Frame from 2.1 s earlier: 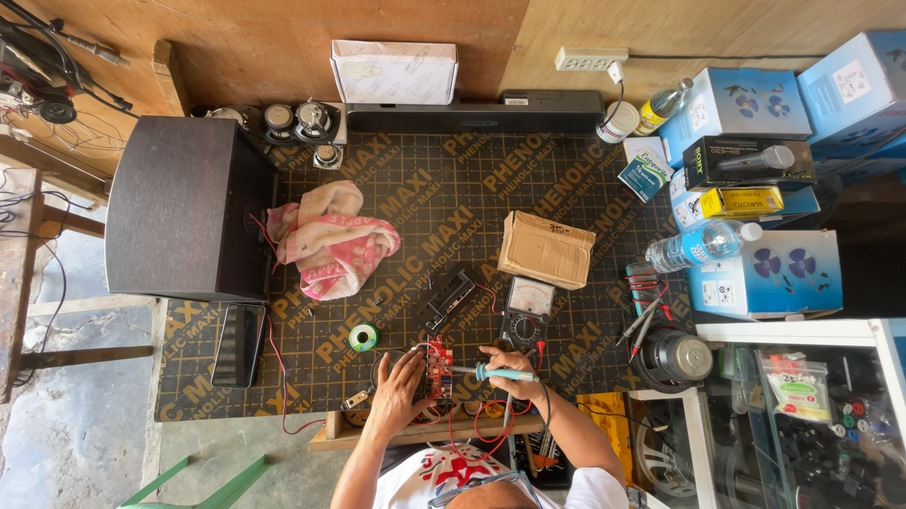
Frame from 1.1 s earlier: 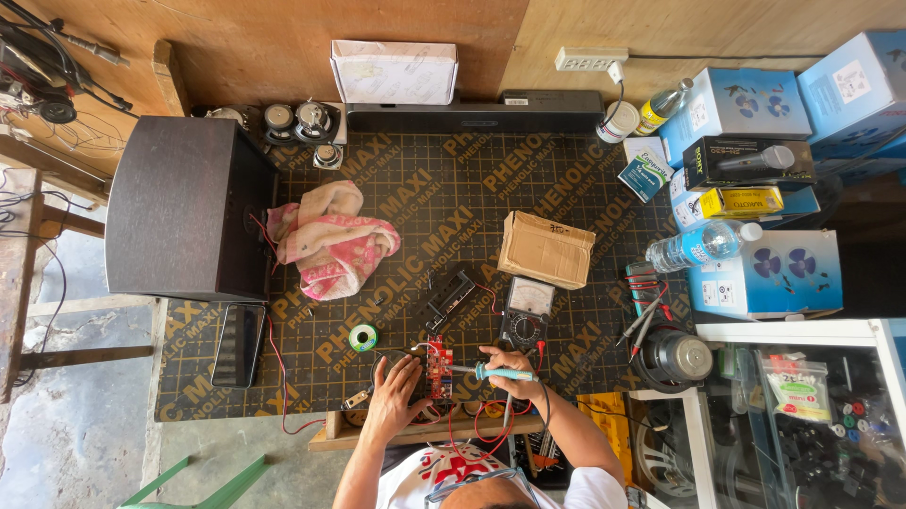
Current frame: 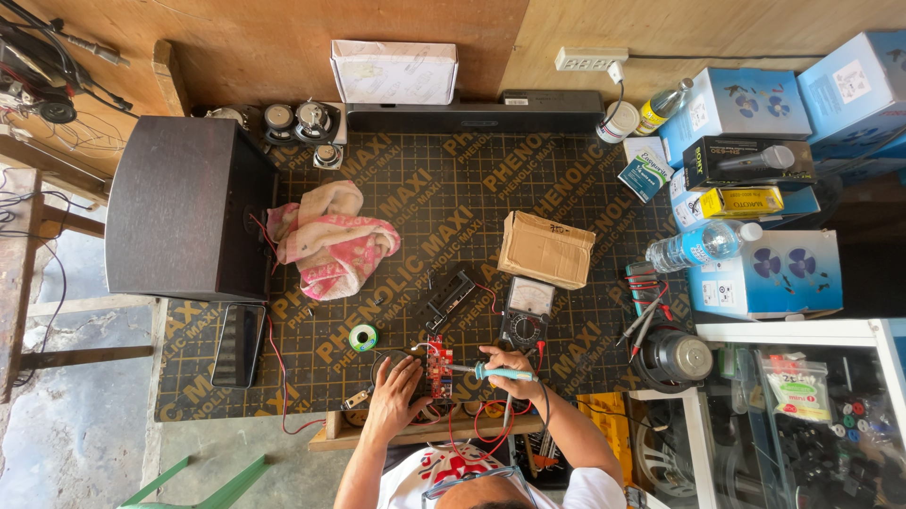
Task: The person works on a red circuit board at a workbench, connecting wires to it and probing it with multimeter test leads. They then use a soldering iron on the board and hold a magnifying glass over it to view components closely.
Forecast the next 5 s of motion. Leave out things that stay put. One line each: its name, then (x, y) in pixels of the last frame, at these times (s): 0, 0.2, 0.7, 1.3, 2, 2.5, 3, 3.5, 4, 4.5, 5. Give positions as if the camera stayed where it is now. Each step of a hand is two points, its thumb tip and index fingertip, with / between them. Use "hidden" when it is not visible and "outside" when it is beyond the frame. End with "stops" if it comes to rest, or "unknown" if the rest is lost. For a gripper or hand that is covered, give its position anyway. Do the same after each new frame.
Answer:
light blue soldering iron: (493, 373) (493, 373) (493, 374) (493, 373) (493, 372) (493, 372) (493, 372) (505, 370) (514, 367) stops
right hand: (489, 375)/(488, 372) (489, 375)/(488, 372) (489, 375)/(487, 371) (489, 375)/(488, 370) (489, 375)/(488, 370) (490, 375)/(490, 371) (490, 374)/(489, 371) (502, 373)/(503, 365) (513, 369)/(514, 364) stops

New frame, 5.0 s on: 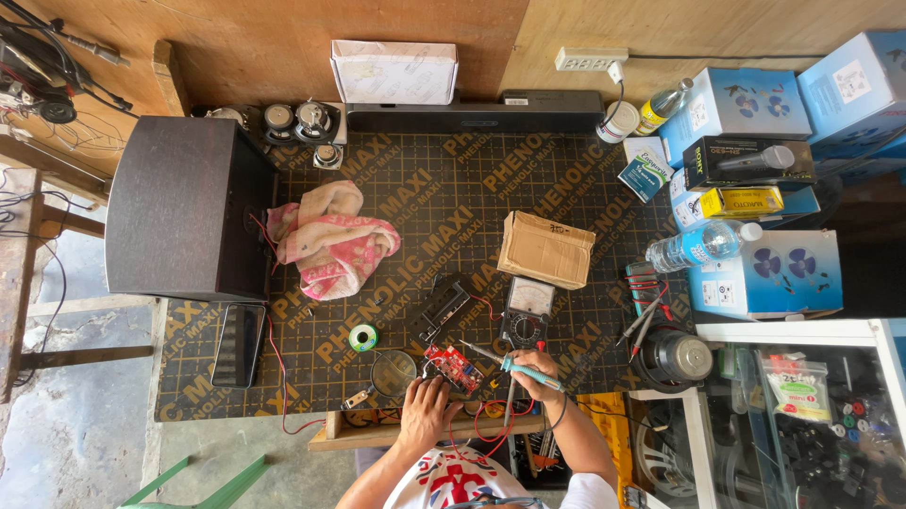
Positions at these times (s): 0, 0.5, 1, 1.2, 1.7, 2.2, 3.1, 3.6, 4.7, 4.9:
light blue soldering iron: (515, 368) (518, 366) (521, 363) (523, 363) (573, 374) (650, 384) (653, 367) stops
left hand: (459, 403)/(445, 384) (433, 381)/(434, 352) (439, 383)/(448, 346) (440, 382)/(446, 349) (445, 382)/(443, 353) (442, 390)/(434, 365) (436, 389)/(436, 360) (435, 389)/(435, 359) (438, 386)/(445, 345) (439, 390)/(445, 347)
right hand: (515, 370)/(514, 365) (519, 369)/(519, 363) (523, 365)/(523, 359) (524, 365)/(526, 356) (572, 379)/(578, 368) (636, 374)/(643, 369) (621, 395)/(631, 374) (466, 385)/(475, 363) (470, 369)/(472, 357) (471, 369)/(471, 358)

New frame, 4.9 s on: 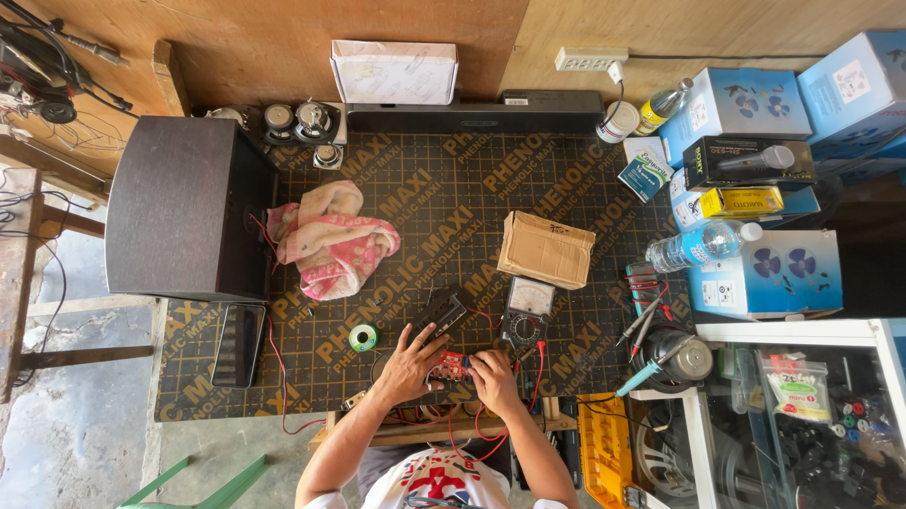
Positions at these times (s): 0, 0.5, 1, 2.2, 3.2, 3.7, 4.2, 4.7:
right hand: (471, 369)/(471, 358) (470, 366)/(470, 354) (471, 365)/(470, 353) (470, 366)/(470, 355) (471, 366)/(470, 354) (471, 366)/(470, 354) (488, 366)/(491, 356) (579, 366)/(583, 360)

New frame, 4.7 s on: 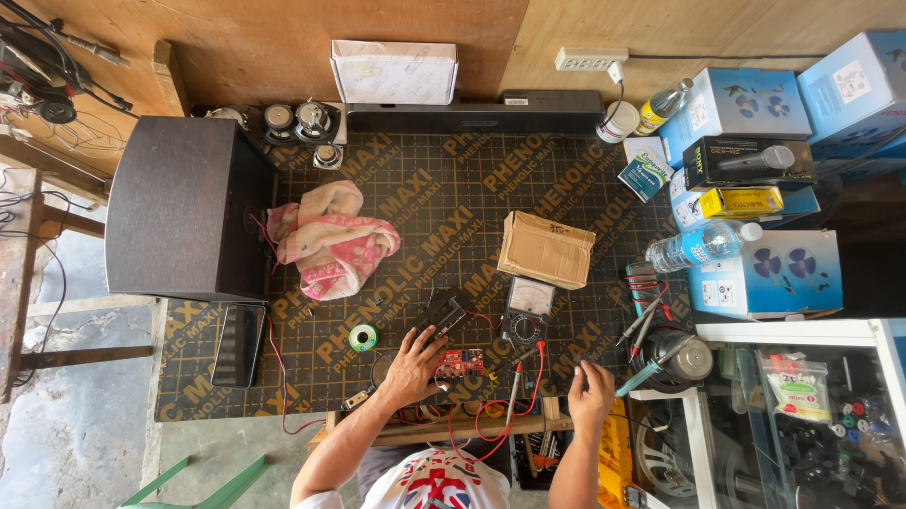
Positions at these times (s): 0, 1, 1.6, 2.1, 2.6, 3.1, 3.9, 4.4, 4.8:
right hand: (579, 365)/(582, 360) (510, 389)/(508, 384) (491, 372)/(491, 362) (469, 368)/(465, 351) (465, 368)/(463, 360) stops

